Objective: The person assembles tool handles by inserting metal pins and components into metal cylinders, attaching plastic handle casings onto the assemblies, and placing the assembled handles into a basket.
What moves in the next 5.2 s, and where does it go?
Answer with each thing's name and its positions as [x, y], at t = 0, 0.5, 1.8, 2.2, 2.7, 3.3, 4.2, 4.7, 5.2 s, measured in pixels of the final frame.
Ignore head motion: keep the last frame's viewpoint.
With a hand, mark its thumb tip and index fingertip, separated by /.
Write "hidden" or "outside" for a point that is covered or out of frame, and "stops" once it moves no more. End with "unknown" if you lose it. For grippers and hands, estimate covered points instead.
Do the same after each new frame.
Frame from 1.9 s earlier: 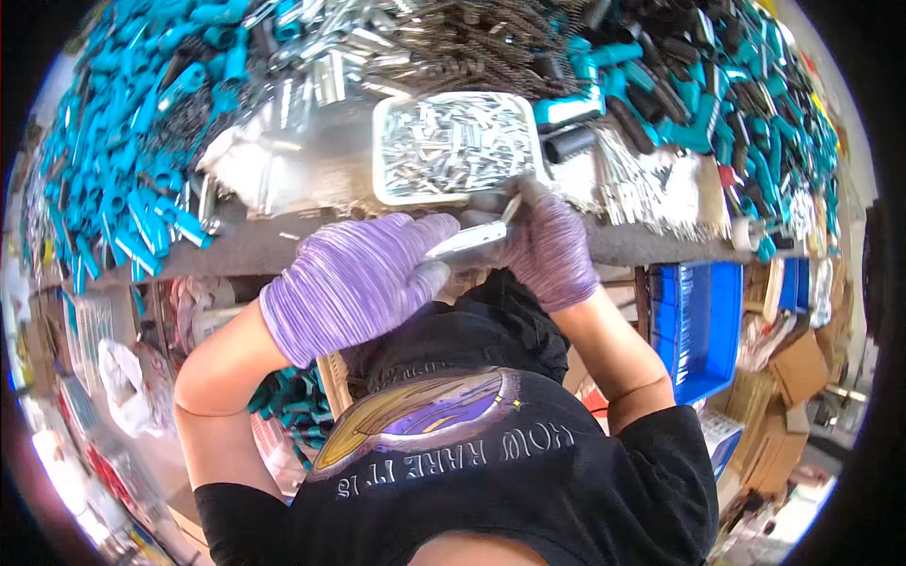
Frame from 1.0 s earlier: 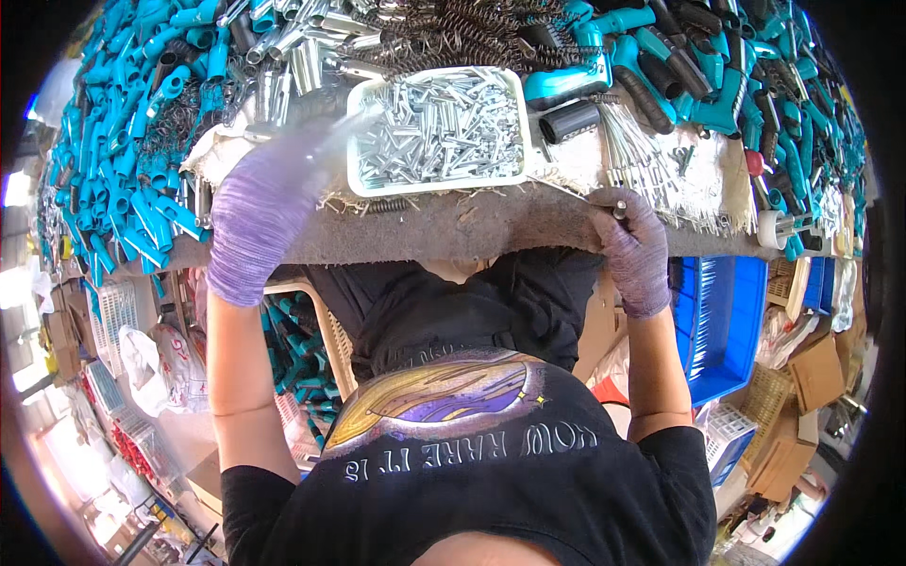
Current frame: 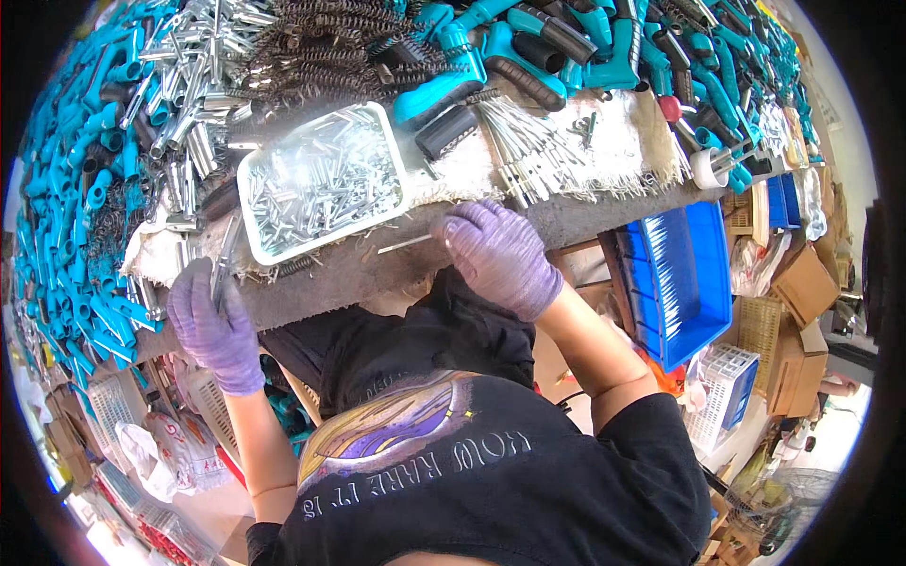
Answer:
slotted metal cylinder: [224, 265] [221, 251] [202, 274] [202, 302] [212, 295] [211, 308] [304, 240] [286, 240] [308, 266]
thin metal rod with thick head: [415, 241] [634, 193] hidden hidden hidden hidden hidden hidden hidden
thin metal rod with thick head: hidden hidden hidden hidden hidden [573, 150] [356, 233] [330, 220] [406, 104]
left hand: [228, 277]/[206, 259] [222, 271]/[208, 247] [185, 273]/[198, 260] [189, 307]/[201, 286] [196, 294]/[208, 270] [196, 308]/[207, 286] [295, 275]/[328, 226] [293, 281]/[304, 228] [290, 288]/[317, 262]
right hand: [455, 247]/[442, 227] [628, 192]/[628, 180] [687, 171]/[686, 158] [568, 141]/[560, 128] [559, 161]/[563, 144] [569, 154]/[574, 144] [376, 227]/[346, 218] [349, 164]/[335, 171] [449, 35]/[432, 35]

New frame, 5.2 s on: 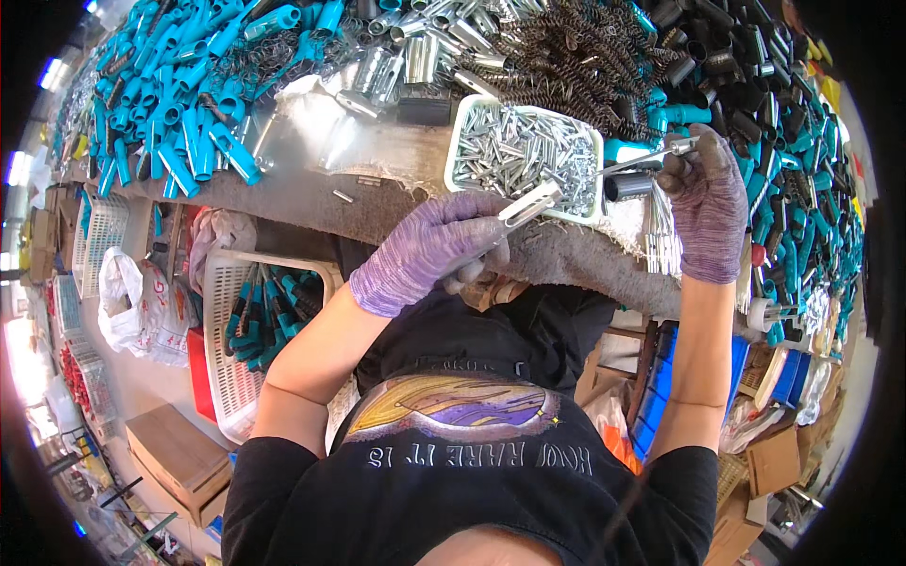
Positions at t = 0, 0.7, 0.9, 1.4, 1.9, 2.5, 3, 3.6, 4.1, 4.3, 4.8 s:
slotted metal cylinder: [512, 216] [528, 229] [530, 229] [500, 217] [424, 182] [421, 154] [428, 158] [428, 156] [467, 129] [491, 156] [504, 259]
thin metal rod with thick head: [648, 157] [604, 194] [594, 193] [541, 182] hidden hidden hidden hidden hidden hidden hidden
teal slotted plastic tube: hidden hidden hidden hidden hidden hidden hidden outside [588, 48] [594, 57] [562, 214]
left hand: [498, 224]/[509, 219] [505, 242]/[524, 232] [509, 241]/[528, 233] [485, 227]/[499, 222] [407, 187]/[428, 182] [412, 165]/[430, 157] [426, 170]/[432, 151] [423, 173]/[428, 155] [442, 137]/[460, 132] [467, 161]/[487, 157] [509, 237]/[514, 242]
right hand: [704, 141]/[687, 128] [639, 177]/[614, 164] [615, 180]/[595, 174] [561, 166]/[548, 154] [576, 57]/[563, 47] [454, 59]/[455, 54] outside outside [587, 26]/outside [605, 38]/outside [593, 128]/[598, 139]

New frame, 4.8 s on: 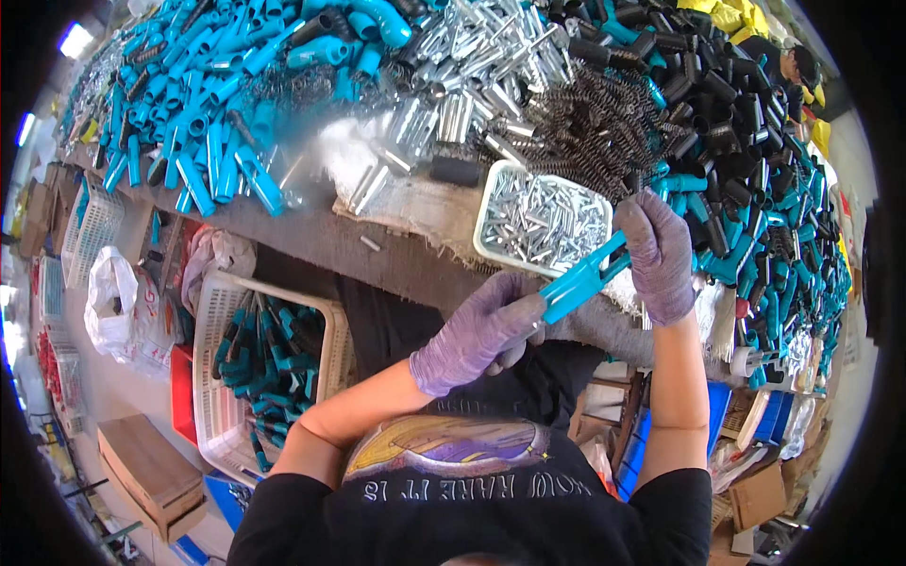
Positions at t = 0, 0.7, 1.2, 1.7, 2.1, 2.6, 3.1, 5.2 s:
slotted metal cylinder: [529, 317] [452, 343] [447, 339] [443, 335] [445, 345] hidden hidden [141, 360]
teal slotted plastic tube: [583, 280] [511, 290] [484, 306] [472, 275] [473, 275] [504, 278] [505, 339] [95, 436]
small metal pin: hidden hidden hidden hidden [510, 257] [507, 288] hidden hidden
left hand: [538, 299]/[535, 301] [482, 320]/[490, 289] [481, 334]/[496, 294] [461, 302]/[475, 285] [468, 300]/[476, 279] [500, 305]/[505, 285] [507, 363]/[507, 311] [104, 422]/[86, 369]
right hand: [617, 207]/[617, 215] [542, 214]/[542, 220] [492, 253]/[501, 256] [542, 212]/[538, 200] [523, 261]/[515, 244] [527, 302]/[515, 286] [530, 352]/[525, 312] [600, 238]/[603, 229]

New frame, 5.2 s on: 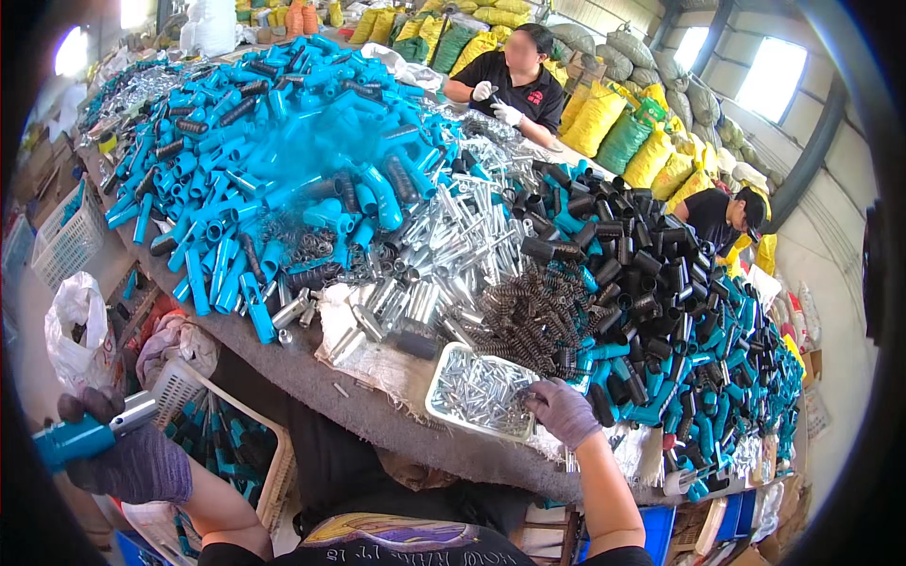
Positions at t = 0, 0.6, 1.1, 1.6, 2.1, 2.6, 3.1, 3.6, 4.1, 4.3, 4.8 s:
slotted metal cylinder: [134, 412] [170, 416] [396, 488] [413, 455] hidden hidden hidden [414, 475] [409, 482] [402, 486] [358, 466]
teal slotted plastic tube: [68, 444] [88, 400] [425, 426] [432, 378] [470, 445] [470, 433] [473, 422] [457, 419] [458, 424] [451, 430] [372, 400]
small metal pin: hidden hidden [447, 423] [442, 385] hidden hidden hidden hidden hidden hidden hidden
small metal pin: hidden hidden hidden hidden hidden hidden hidden [522, 398] [474, 427] hidden hidden
left hand: [81, 439]/[77, 387] [124, 378]/[100, 378] [408, 422]/[431, 432] [411, 375]/[444, 389] [464, 491]/[478, 436] [450, 456]/[443, 420] [448, 451]/[460, 415] [438, 434]/[448, 412] [438, 444]/[441, 419] [427, 453]/[444, 423] [349, 410]/[378, 409]
right hand: [530, 402]/[534, 395] [533, 396]/[537, 390] [458, 427]/[461, 413] [444, 396]/[449, 386] [452, 475]/[444, 443] [482, 450]/[486, 430] [530, 409]/[536, 400] [523, 406]/[523, 398] [468, 437]/[478, 419] [459, 444]/[465, 416] [413, 343]/[411, 326]

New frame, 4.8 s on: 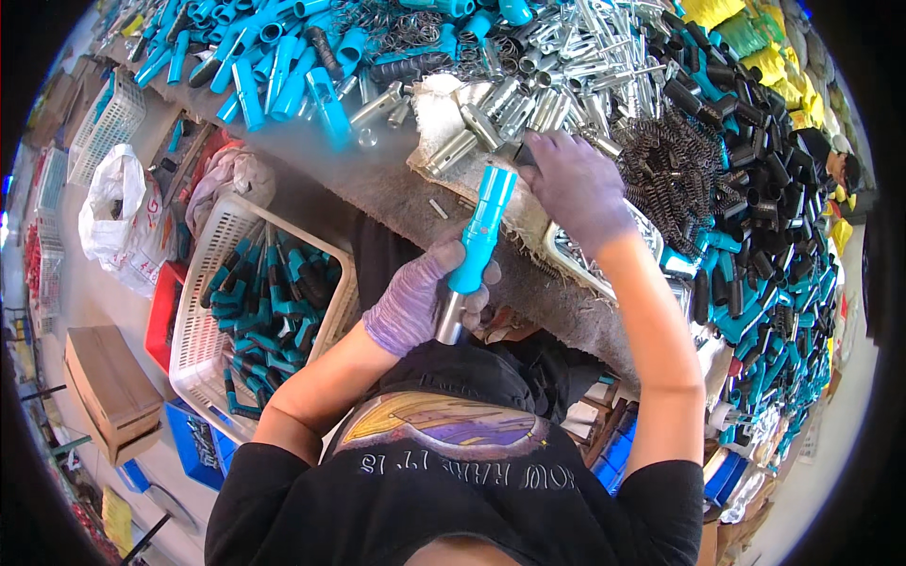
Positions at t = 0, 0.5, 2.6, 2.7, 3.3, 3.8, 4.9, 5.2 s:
slotted metal cylinder: [452, 317] [447, 330] [371, 341] [368, 342] [330, 356] [302, 346] [427, 339] [433, 340]
teal slotted plastic tube: [483, 229] [512, 261] [385, 262] [382, 263] [309, 297] [268, 302] [460, 254] [460, 256]
black ribbed grip sleeve: [527, 153] [603, 182] [429, 180] [428, 187] [280, 281] [189, 203] hidden hidden
left hand: [453, 241]/[484, 241] [480, 258]/[508, 260] [356, 276]/[400, 253] [352, 277]/[396, 254] [298, 309]/[324, 296] [258, 318]/[279, 306] [422, 259]/[458, 278] [432, 263]/[463, 270]
right hand: [537, 163]/[536, 142] [621, 206]/[613, 147] [437, 176]/[446, 154] [436, 178]/[444, 158] [301, 280]/[270, 265] [216, 198]/[192, 179] [742, 248]/[743, 242] [726, 287]/[734, 281]

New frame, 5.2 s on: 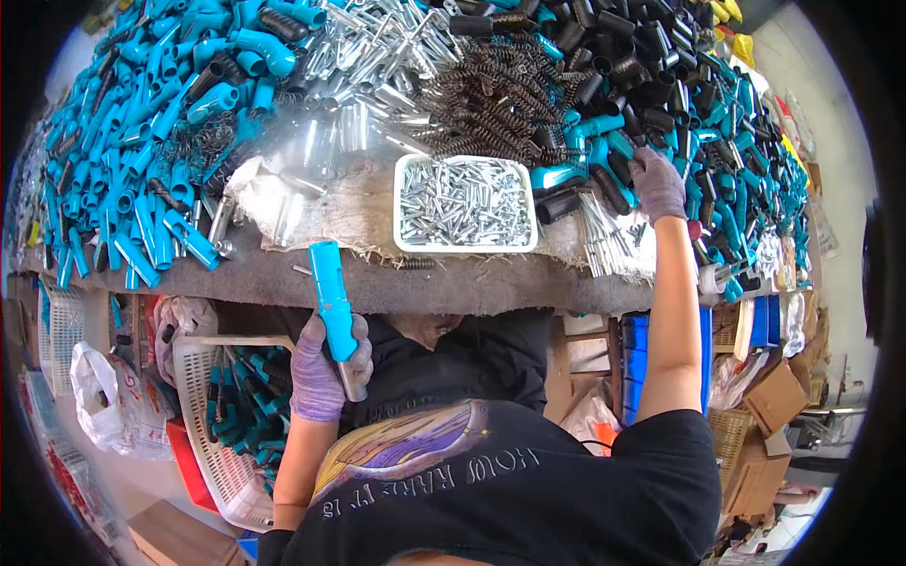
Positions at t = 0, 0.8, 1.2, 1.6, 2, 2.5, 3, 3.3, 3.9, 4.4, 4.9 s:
slotted metal cylinder: [351, 379] [390, 377] [397, 374] [406, 401] [395, 404] hidden hidden hidden hidden hidden hidden
teal slotted plastic tube: [333, 300] [382, 296] [398, 291] [450, 336] [428, 356] [387, 210] [355, 200] [361, 205] [359, 197] [351, 202] [377, 224]
black ribbed grip sleeve: hidden [632, 142] [536, 215] [486, 281] [438, 329] [398, 193] [362, 186] [372, 188] [367, 181] [363, 186] [393, 211]
teal pistol-grip handle casing: hidden hidden hidden hidden hidden hidden hidden hidden [270, 32] [480, 70] [449, 132]
dark coil spring: hidden hidden hidden hidden hidden [425, 113] [422, 90] [371, 160] [383, 151] [380, 159] [420, 192]
left hand: [310, 319]/[346, 308] [353, 315]/[389, 308] [366, 314]/[404, 298] [427, 342]/[456, 325] [405, 346]/[446, 330] [391, 236]/[369, 195] [365, 229]/[338, 186] [363, 233]/[347, 190] [370, 229]/[340, 184] [355, 232]/[343, 194] [377, 254]/[366, 211]
right hand: [632, 164]/[637, 153] [650, 144]/[639, 133] [569, 197]/[542, 190] [496, 244]/[469, 248] [431, 300]/[433, 292] [420, 105]/[431, 104] [430, 63]/[435, 56] [384, 168]/[373, 150] [298, 29]/[301, 22] [496, 123]/[475, 32] [458, 178]/[443, 109]

